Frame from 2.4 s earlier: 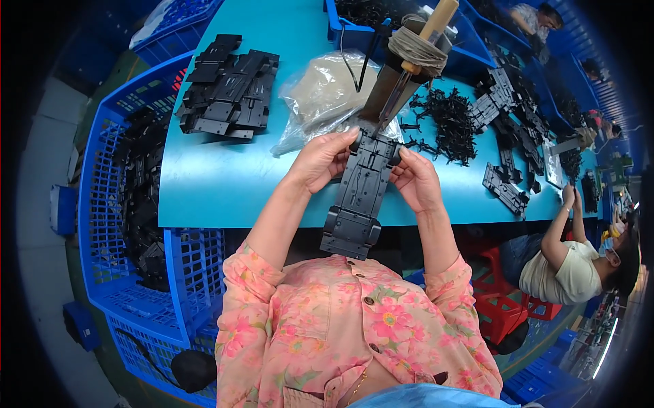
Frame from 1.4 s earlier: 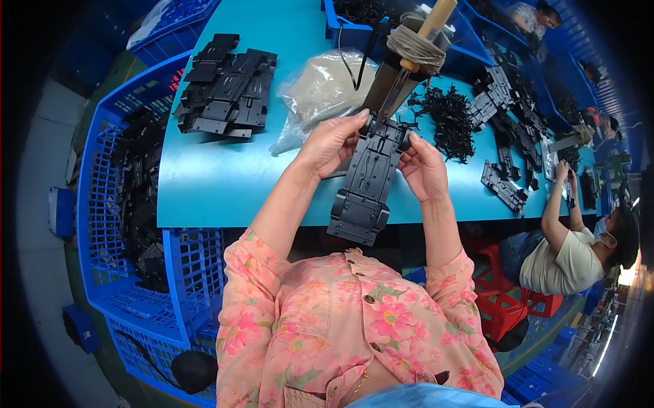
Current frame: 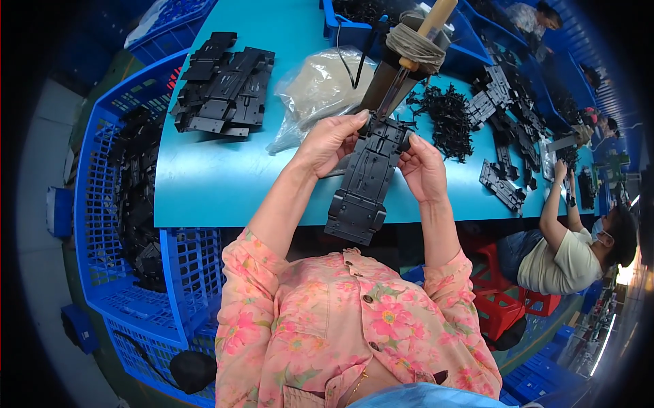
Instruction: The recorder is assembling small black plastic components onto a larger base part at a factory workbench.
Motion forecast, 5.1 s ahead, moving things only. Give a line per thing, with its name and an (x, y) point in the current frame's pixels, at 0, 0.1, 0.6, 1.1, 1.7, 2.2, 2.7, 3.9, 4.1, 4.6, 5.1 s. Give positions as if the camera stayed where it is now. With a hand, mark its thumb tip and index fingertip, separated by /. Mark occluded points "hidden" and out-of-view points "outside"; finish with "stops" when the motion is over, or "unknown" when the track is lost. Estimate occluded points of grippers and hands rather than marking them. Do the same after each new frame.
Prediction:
black plastic toy car chassis: (367, 181) (367, 180) (366, 180) (366, 180) (365, 180) (363, 180) (342, 172) stops
left hand: (364, 113)/(366, 127) (364, 114)/(368, 127) (363, 114)/(367, 127) (362, 113)/(368, 126) (362, 114)/(370, 125) (360, 116)/(365, 127) (337, 108)/(348, 118) (337, 102)/(341, 110) stops
right hand: (416, 137)/(402, 137) (417, 138)/(402, 137) (416, 138)/(401, 136) (416, 138)/(400, 135) (415, 138)/(401, 136) (412, 140)/(398, 140) (389, 131)/(377, 132) (389, 125)/(375, 127) stops

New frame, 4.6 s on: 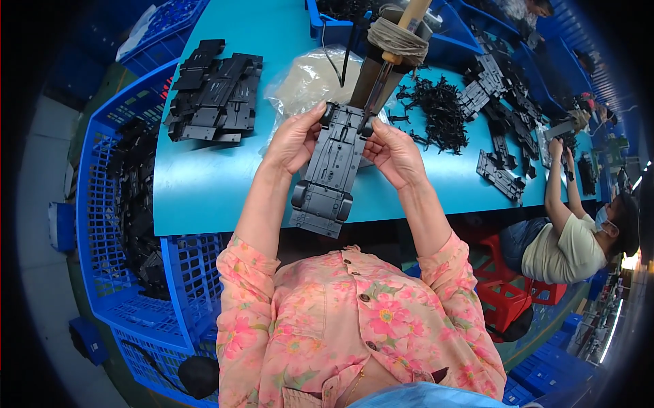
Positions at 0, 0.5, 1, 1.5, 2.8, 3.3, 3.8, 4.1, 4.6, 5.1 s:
black plastic toy car chassis: (219, 95) (219, 95) (219, 95) (219, 95) (219, 95) (220, 88) (214, 179) (260, 195) (303, 218) (349, 229)
small black plastic axle component: hidden hidden hidden hidden (418, 139) (418, 139) (418, 139) (418, 139) (414, 139) (364, 191)
left hand: (322, 102)/(332, 110) (323, 103)/(333, 110) (322, 103)/(334, 111) (318, 105)/(330, 113) (278, 144)/(275, 135) (231, 100)/(203, 76) (201, 167)/(226, 151) (242, 185)/(253, 173) (306, 200)/(306, 186) (360, 215)/(347, 189)
right hand: (378, 120)/(365, 126) (378, 120)/(366, 126) (378, 122)/(370, 127) (374, 123)/(366, 129) (471, 158)/(465, 152) (448, 169)/(448, 162) (444, 166)/(445, 159) (434, 161)/(435, 153) (418, 147)/(422, 139) (374, 203)/(375, 186)

